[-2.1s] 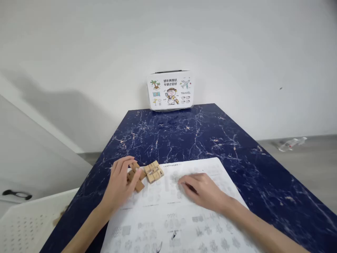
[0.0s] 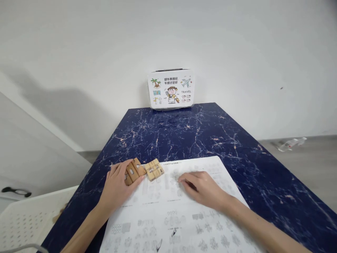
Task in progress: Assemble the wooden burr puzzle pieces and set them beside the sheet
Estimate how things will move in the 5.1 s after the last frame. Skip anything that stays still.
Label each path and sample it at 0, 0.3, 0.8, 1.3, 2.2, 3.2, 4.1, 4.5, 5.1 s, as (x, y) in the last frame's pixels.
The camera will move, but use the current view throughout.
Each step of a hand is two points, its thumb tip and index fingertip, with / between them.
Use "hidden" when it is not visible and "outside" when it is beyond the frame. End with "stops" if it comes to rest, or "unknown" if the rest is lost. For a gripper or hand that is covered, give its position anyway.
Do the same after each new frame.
brown wooden slat with side notch: (127, 178) (128, 179) (123, 191) (139, 225) (183, 190) (176, 177) (179, 177) stops
brown wooden slat with oval slot: (133, 172) (132, 172) (127, 184) (146, 215) (187, 186) (184, 183) (173, 172) (175, 172) (180, 176)
brown wooden slat marked 3: (139, 167) (138, 167) (134, 177) (155, 208) (194, 184) (193, 179) (192, 161) (189, 175) (189, 179)
left hand: (141, 176)/(133, 161) (141, 175)/(133, 161) (137, 186)/(128, 171) (151, 221)/(149, 192) (191, 206)/(188, 170) (178, 197)/(178, 169) (176, 183)/(168, 156) (178, 189)/(170, 157) (180, 198)/(178, 161)
right hand: (185, 182)/(178, 184) (185, 182)/(179, 184) (185, 182)/(178, 185) (185, 182)/(179, 184) (189, 166)/(186, 170) (194, 200)/(186, 169) (194, 165)/(188, 152) (191, 174)/(190, 183) (192, 179)/(197, 188)

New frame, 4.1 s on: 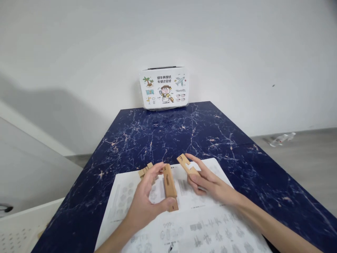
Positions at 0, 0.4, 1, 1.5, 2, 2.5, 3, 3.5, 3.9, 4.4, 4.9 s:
brown wooden slat with side notch: (173, 202) (173, 202) (173, 202) (173, 202) (173, 202) (173, 202) (173, 202) (173, 202) (173, 202) (172, 195) (166, 188)
brown wooden slat with oval slot: (169, 182) (170, 183) (176, 188) (181, 193) (174, 186) (180, 193) (177, 193) (179, 193) (179, 193) (186, 170) (184, 171)
brown wooden slat marked 3: (189, 169) (186, 186) (186, 191) (183, 192) (178, 185) (173, 193) (174, 192) (173, 193) (173, 193) (181, 168) (180, 170)
left hand: (172, 196)/(163, 165) (174, 205)/(164, 166) (176, 216)/(173, 170) (185, 222)/(178, 176) (179, 207)/(171, 170) (184, 217)/(175, 175) (181, 216)/(172, 175) (183, 217)/(174, 176) (184, 218)/(175, 176) (177, 211)/(173, 176) (175, 202)/(161, 168)
right hand: (191, 174)/(184, 159) (188, 185)/(187, 195) (189, 192)/(195, 201) (187, 191)/(188, 199) (187, 182)/(190, 192) (184, 189)/(185, 199) (186, 188)/(185, 197) (184, 190)/(184, 199) (185, 190)/(186, 199) (191, 169)/(193, 179) (188, 172)/(186, 178)

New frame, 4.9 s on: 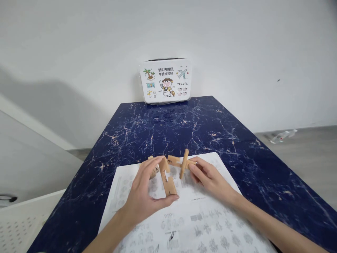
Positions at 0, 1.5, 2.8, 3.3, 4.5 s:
brown wooden slat with side notch: (167, 178) (168, 190) (173, 192) (175, 191) (178, 184)
brown wooden slat with oval slot: (184, 164) (170, 189) (172, 188) (174, 187) (174, 177)
brown wooden slat marked 3: (180, 162) (175, 190) (177, 189) (178, 188) (180, 178)
left hand: (175, 193)/(162, 160) (174, 214)/(169, 166) (179, 215)/(176, 169) (184, 214)/(177, 170) (180, 201)/(173, 166)
right hand: (189, 165)/(186, 171) (183, 195)/(178, 195) (183, 194)/(181, 194) (185, 192)/(185, 194) (188, 176)/(188, 180)

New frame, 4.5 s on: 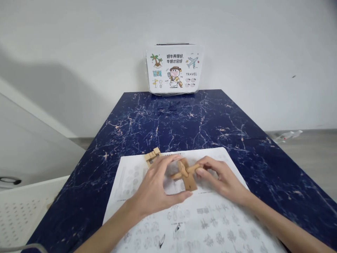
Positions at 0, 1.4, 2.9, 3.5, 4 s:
brown wooden slat with side notch: (187, 176) (231, 143) stops
brown wooden slat with oval slot: (183, 169) (226, 142) stops
brown wooden slat marked 3: (189, 171) (224, 144) stops
pale notched wooden block: hidden (167, 180) hidden (166, 156) (166, 156)
pale notched wooden block marked 1: hidden (173, 175) (181, 175) (181, 174) (182, 192)
pale notched wooden block marked 3: hidden (180, 174) (195, 163) (191, 172) (190, 190)
left hand: (188, 194)/(181, 158) (181, 195)/(179, 157) (174, 187)/(178, 157) (185, 189)/(182, 163) (193, 216)/(196, 185)
right hand: (197, 169)/(196, 173) (193, 187)/(185, 162) (195, 175)/(192, 153) (192, 188)/(187, 158) (195, 214)/(181, 173)

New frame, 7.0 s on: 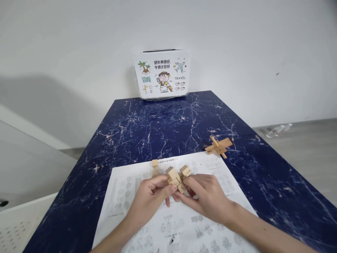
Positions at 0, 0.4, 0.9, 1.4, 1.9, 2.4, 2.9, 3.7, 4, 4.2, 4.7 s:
pale notched wooden block: (155, 168) (155, 168) (154, 176) (168, 187) (175, 175) (182, 166) (178, 182) (176, 192) (176, 194) (176, 197) (175, 189)
pale notched wooden block marked 1: (180, 179) (180, 177) (155, 159) (161, 164) (159, 160) (167, 170) (173, 186) (171, 197) (172, 199) (171, 201) (171, 198)
pale notched wooden block marked 3: (176, 181) (171, 179) (149, 163) (155, 168) (153, 165) (160, 171) (167, 176) (169, 186) (169, 188) (172, 191) (169, 185)
left hand: (178, 185)/(177, 197) (177, 183)/(175, 192) (153, 160)/(158, 165) (159, 164)/(165, 169) (157, 163)/(157, 167) (164, 172)/(164, 174) (167, 178)/(173, 166) (171, 184)/(179, 180) (170, 186)/(180, 182) (169, 187)/(181, 185) (167, 184)/(176, 174)
right hand: (177, 192)/(189, 197) (175, 191)/(184, 197) (176, 191)/(176, 191) (174, 195)/(167, 187) (180, 186)/(178, 176) (189, 170)/(184, 166) (182, 184)/(175, 173) (178, 201)/(177, 186) (178, 205)/(176, 190) (177, 209)/(175, 193) (177, 196)/(176, 184)

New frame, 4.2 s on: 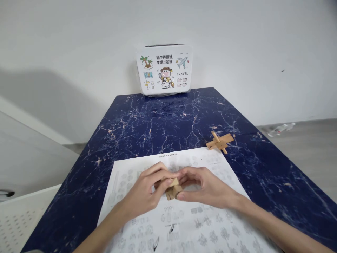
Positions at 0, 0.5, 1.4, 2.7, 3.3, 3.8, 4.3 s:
pale notched wooden block: (176, 188) (175, 180) (178, 182) (203, 143) (203, 134) stops
pale notched wooden block marked 1: (171, 191) (171, 189) (178, 185) (203, 142) (203, 133) stops
pale notched wooden block marked 3: (172, 182) (169, 176) (175, 180) (204, 143) (204, 133) stops
left hand: (169, 179)/(181, 178) (168, 176)/(176, 167) (186, 205)/(179, 167) (170, 170)/(169, 158) (167, 164)/(167, 161) (156, 156)/(165, 160) (150, 152)/(160, 158)
right hand: (177, 199)/(175, 185) (177, 187)/(176, 177) (182, 185)/(177, 174) (197, 147)/(196, 152) (189, 155)/(196, 166) (190, 155)/(192, 165) (199, 147)/(199, 158)

